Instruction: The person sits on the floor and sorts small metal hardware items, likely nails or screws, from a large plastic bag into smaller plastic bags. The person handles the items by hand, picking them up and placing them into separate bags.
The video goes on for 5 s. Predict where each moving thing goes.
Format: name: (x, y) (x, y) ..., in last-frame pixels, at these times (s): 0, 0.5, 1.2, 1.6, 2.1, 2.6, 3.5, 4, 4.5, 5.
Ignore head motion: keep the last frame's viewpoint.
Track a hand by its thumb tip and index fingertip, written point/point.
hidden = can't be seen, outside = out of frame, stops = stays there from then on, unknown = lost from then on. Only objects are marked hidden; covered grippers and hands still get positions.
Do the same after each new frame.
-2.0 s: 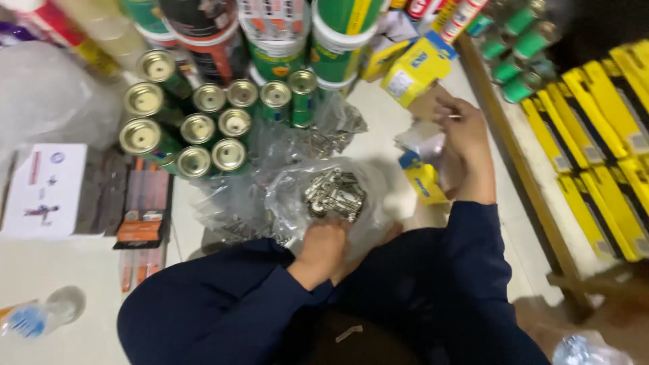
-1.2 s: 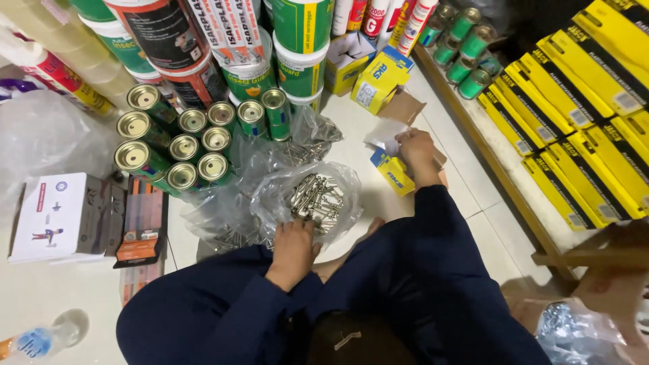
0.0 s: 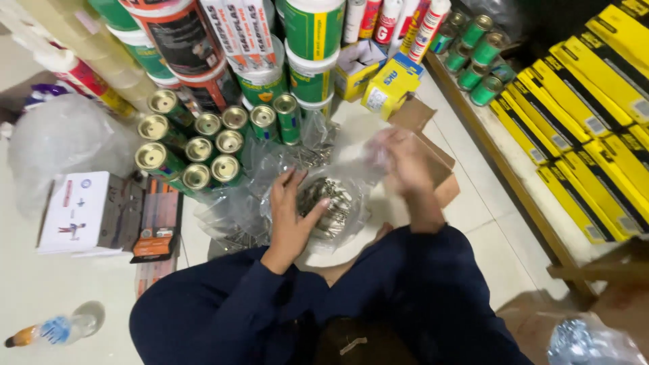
small clear plastic bag: (367, 162) (328, 186) (297, 194) (304, 179) (302, 189) (305, 191) (301, 191) (320, 190) (315, 186) (303, 194)
left hand: (327, 201)/(306, 173) (317, 202)/(310, 201) (305, 186)/(302, 185) (306, 185)/(287, 166) (300, 182)/(291, 175) (287, 180)/(291, 183) (296, 191)/(293, 188) (314, 206)/(315, 202) (294, 187)/(294, 192) (300, 188)/(299, 190)
right hand: (374, 134)/(371, 138) (341, 146)/(342, 144) (306, 214)/(310, 203) (318, 172)/(321, 172) (308, 191)/(308, 187) (323, 195)/(319, 189) (299, 191)/(309, 182) (334, 178)/(331, 175) (333, 178)/(330, 173) (315, 204)/(311, 203)

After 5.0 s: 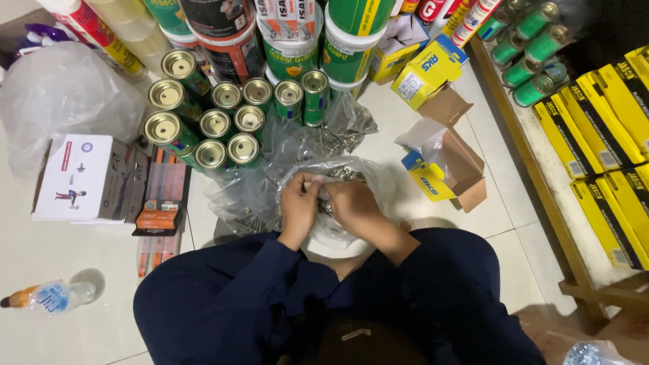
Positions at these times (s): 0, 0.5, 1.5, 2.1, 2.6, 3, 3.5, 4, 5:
left hand: (319, 179)/(318, 180) (313, 176)/(308, 181) (304, 168)/(303, 172) (304, 168)/(302, 172) (303, 167)/(304, 168) (317, 173)/(316, 172) (305, 167)/(307, 169) (306, 168)/(306, 170) (316, 171)/(319, 171)
right hand: (333, 197)/(329, 195) (351, 200)/(351, 206) (352, 191)/(352, 190) (342, 197)/(345, 191) (336, 200)/(344, 194) (337, 184)/(337, 172) (341, 207)/(346, 206) (338, 211)/(346, 214) (355, 185)/(361, 182)

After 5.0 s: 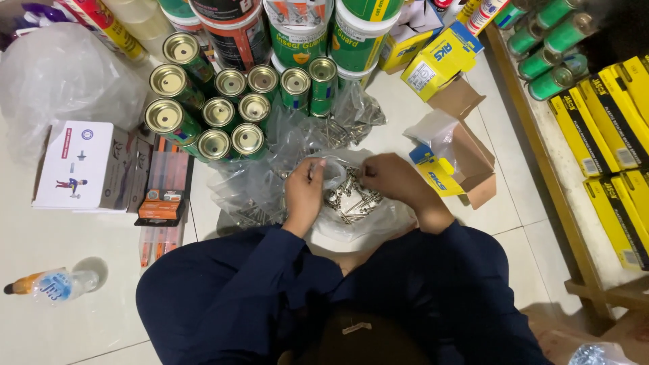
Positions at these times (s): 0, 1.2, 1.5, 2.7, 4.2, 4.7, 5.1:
right hand: (360, 179)/(367, 176) (348, 181)/(352, 180) (345, 176)/(349, 180) (352, 188)/(349, 186) (344, 176)/(342, 174) (350, 195)/(353, 198) (343, 188)/(346, 181)

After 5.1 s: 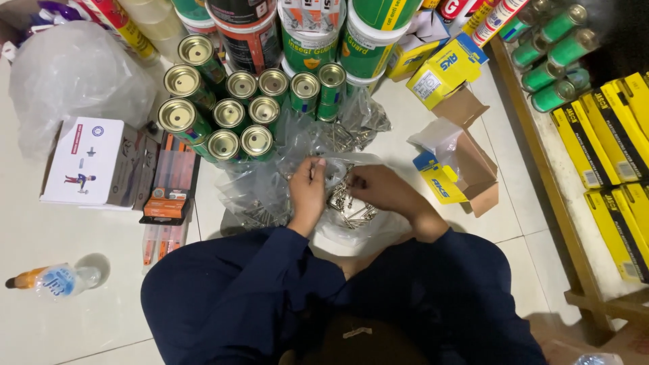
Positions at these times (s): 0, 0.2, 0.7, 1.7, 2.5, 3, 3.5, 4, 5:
right hand: (348, 193)/(351, 186) (344, 184)/(341, 174) (351, 194)/(347, 194) (357, 187)/(359, 181) (346, 200)/(348, 200) (341, 202)/(339, 200) (347, 176)/(347, 176) (348, 190)/(345, 192) (352, 196)/(352, 184)

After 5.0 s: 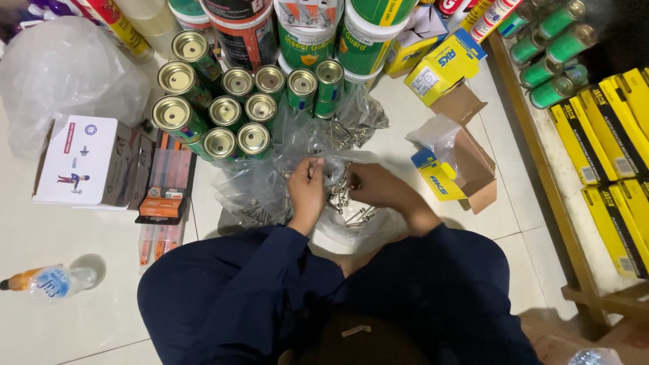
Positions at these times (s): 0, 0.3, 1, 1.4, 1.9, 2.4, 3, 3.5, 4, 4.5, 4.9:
right hand: (350, 194)/(350, 182) (350, 171)/(349, 157) (358, 216)/(358, 212) (350, 211)/(351, 211) (355, 201)/(359, 205) (358, 184)/(361, 181) (346, 166)/(345, 159) (359, 201)/(361, 203) (342, 201)/(352, 204) (350, 172)/(349, 169) (349, 185)/(355, 182)

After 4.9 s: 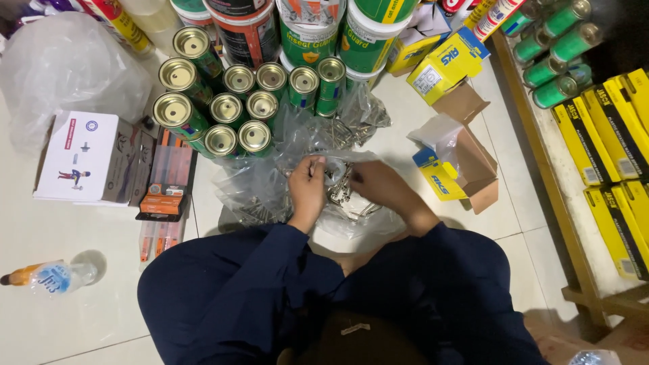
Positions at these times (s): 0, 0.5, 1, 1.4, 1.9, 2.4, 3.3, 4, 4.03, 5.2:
right hand: (348, 183)/(355, 180) (366, 189)/(370, 184) (360, 191)/(366, 179) (351, 176)/(354, 172) (350, 183)/(354, 182) (342, 202)/(346, 202) (348, 169)/(346, 159) (357, 196)/(360, 201) (356, 196)/(359, 201) (344, 192)/(353, 190)

